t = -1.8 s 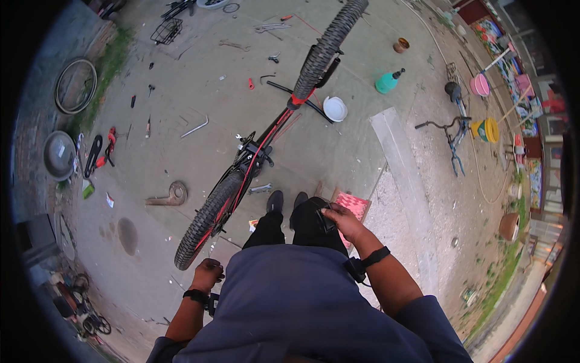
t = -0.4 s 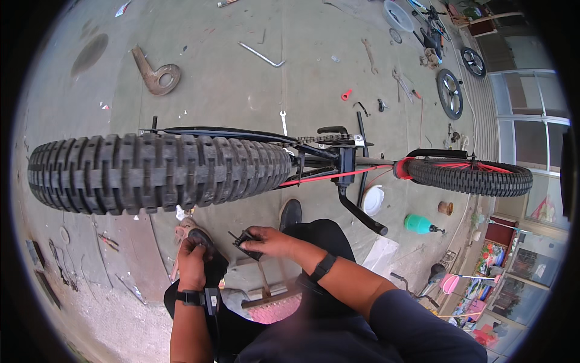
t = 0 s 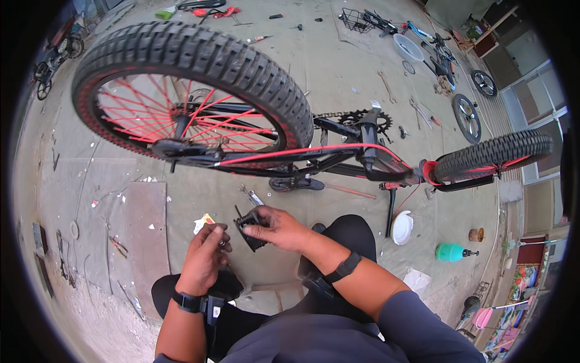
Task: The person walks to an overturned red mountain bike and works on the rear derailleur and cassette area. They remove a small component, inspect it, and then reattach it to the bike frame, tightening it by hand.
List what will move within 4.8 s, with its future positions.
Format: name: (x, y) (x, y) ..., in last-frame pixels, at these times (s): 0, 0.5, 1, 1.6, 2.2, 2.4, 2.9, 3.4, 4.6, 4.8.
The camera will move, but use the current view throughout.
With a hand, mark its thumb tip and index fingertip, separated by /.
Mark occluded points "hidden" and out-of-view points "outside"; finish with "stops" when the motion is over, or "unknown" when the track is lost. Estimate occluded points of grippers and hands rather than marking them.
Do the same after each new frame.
black folding multi-tool: (251, 230) (280, 233) (293, 235) (292, 237) (292, 235) (293, 233) (294, 232) (295, 232) (290, 227) (290, 227)
left hand: (220, 231)/(226, 229) (282, 259)/(278, 254) (297, 257)/(298, 246) (294, 257)/(297, 246) (294, 258)/(299, 241) (295, 257)/(300, 239) (295, 260)/(300, 244) (296, 257)/(299, 245) (290, 249)/(290, 244) (291, 251)/(289, 246)
right hand: (245, 230)/(246, 224) (271, 239)/(271, 231) (299, 241)/(298, 240) (360, 235)/(349, 220) (319, 250)/(308, 229) (305, 252)/(300, 234) (300, 253)/(297, 242) (299, 249)/(293, 236) (289, 238)/(284, 225) (287, 236)/(284, 219)

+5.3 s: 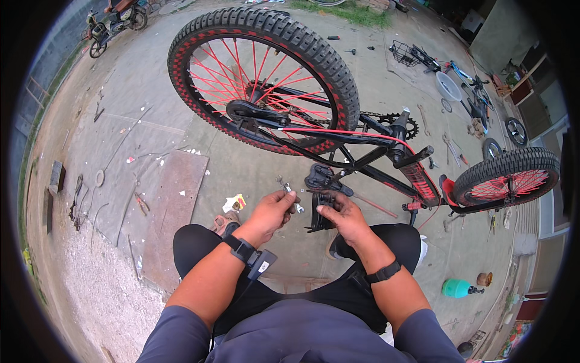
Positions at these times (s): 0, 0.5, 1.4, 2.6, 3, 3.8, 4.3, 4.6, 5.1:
black folding multi-tool: (322, 211) (295, 212) (287, 235) hidden (310, 220) stops
red brake cable with steel wire: (364, 134) (356, 134) (333, 129) (361, 134) (358, 130) (357, 129) (357, 130) (374, 132) (366, 130)
left hand: (293, 193)/(297, 202) (263, 138)/(268, 143) (255, 145)/(258, 148) (235, 127)/(236, 135) (226, 127)/(225, 140) (193, 124)/(195, 135) (192, 124)/(192, 137) (207, 126)/(212, 133) (245, 129)/(249, 126)
right hand: (318, 208)/(321, 195) (294, 223)/(295, 204) (290, 241)/(290, 237) (279, 147)/(277, 137) (259, 143)/(260, 140) (266, 142)/(266, 139) (267, 141)/(267, 139) (277, 148)/(282, 146) (282, 163)/(291, 155)

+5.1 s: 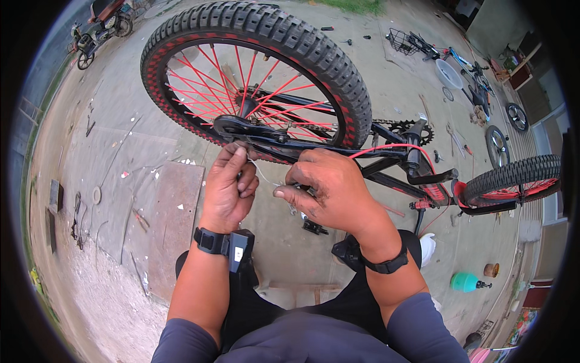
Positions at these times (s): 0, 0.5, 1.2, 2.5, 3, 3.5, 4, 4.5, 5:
red brake cable with steel wire: (381, 147) (381, 141) (383, 141) (393, 138) (389, 139) (388, 139) (385, 143) (388, 143) (388, 147)
left hand: (237, 150)/(241, 146) (277, 145)/(280, 147) (313, 138)/(314, 144) (306, 141)/(306, 146) (287, 139)/(288, 144) (240, 127)/(241, 127) (252, 131)/(247, 129) (250, 134)/(244, 134) (247, 140)/(241, 139)
right hand: (282, 191)/(292, 182) (306, 184)/(309, 161) (325, 179)/(325, 162) (343, 143)/(335, 144) (313, 133)/(310, 133) (308, 133)/(307, 131) (304, 140)/(300, 136) (302, 145)/(299, 137) (301, 155)/(297, 145)

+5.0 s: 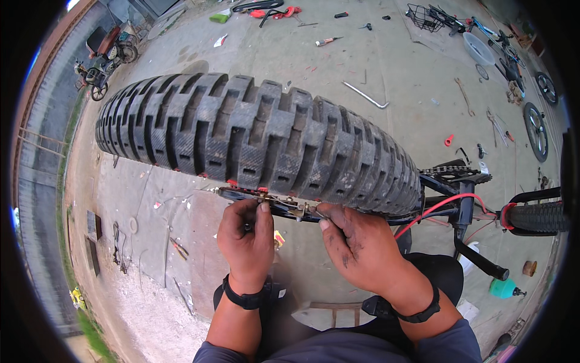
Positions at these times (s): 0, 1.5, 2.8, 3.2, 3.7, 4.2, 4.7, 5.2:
red brake cable with steel wire: (437, 206) (450, 206) (423, 216) (422, 218) (423, 217) (418, 217) stops
left hand: (264, 205)/(256, 205) (267, 225)/(254, 205) (270, 213)/(261, 205) (272, 211)/(263, 202) (273, 210)/(263, 197) (277, 208)/(268, 193) (276, 207)/(267, 194) unknown
right hand: (328, 228)/(323, 214) (312, 252)/(309, 235) (290, 214)/(300, 223) (293, 215)/(305, 229) (298, 220)/(300, 218) (304, 215)/(299, 204) (298, 206)/(301, 199) (310, 261)/(329, 208)

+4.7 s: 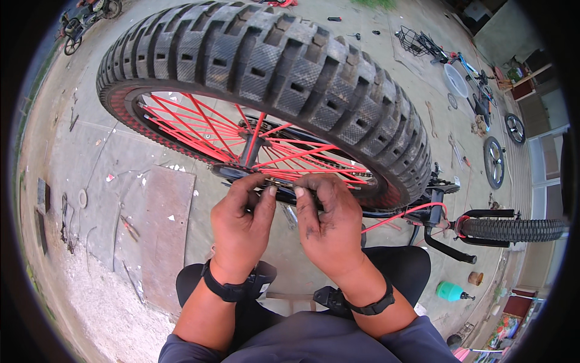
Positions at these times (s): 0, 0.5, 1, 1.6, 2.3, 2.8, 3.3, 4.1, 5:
red brake cable with steel wire: (405, 213) (407, 212) (413, 207) (431, 202) (425, 207) (417, 209) (418, 208) (439, 204) (442, 204)
right hand: (299, 193)/(305, 186) (305, 248)/(332, 197) (329, 237)/(334, 209) (349, 217)/(340, 196) (317, 209)/(318, 186) (296, 195)/(293, 180) (292, 204)/(290, 187) (285, 212)/(283, 181) (281, 216)/(276, 203)

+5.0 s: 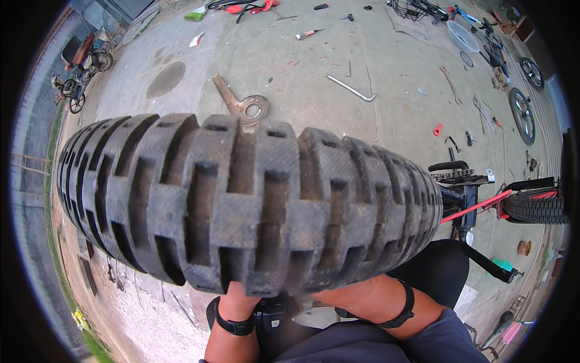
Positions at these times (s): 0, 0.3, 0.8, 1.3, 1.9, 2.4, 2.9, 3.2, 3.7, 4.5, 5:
red brake cable with steel wire: (473, 208) (475, 208) (471, 210) (472, 209) (472, 209) (469, 213) (461, 215) (459, 217) (453, 223) (450, 225) (453, 220)
left hand: (276, 252)/(266, 227) (267, 261)/(259, 236) (267, 260)/(260, 234) (264, 244)/(262, 236) (266, 233)/(262, 227) (268, 229)/(261, 216) (258, 226)/(254, 214) (258, 223)/(258, 218) (233, 221)/(234, 218) (227, 221)/(227, 218) (223, 220)/(224, 217)
right hand: (285, 254)/(278, 241) (281, 259)/(274, 249) (285, 252)/(277, 236) (313, 260)/(309, 234) (348, 248)/(346, 233) (344, 242)/(341, 229) (342, 243)/(324, 226) (342, 242)/(325, 225) (338, 242)/(329, 222) (336, 239)/(331, 224) (343, 237)/(336, 224)

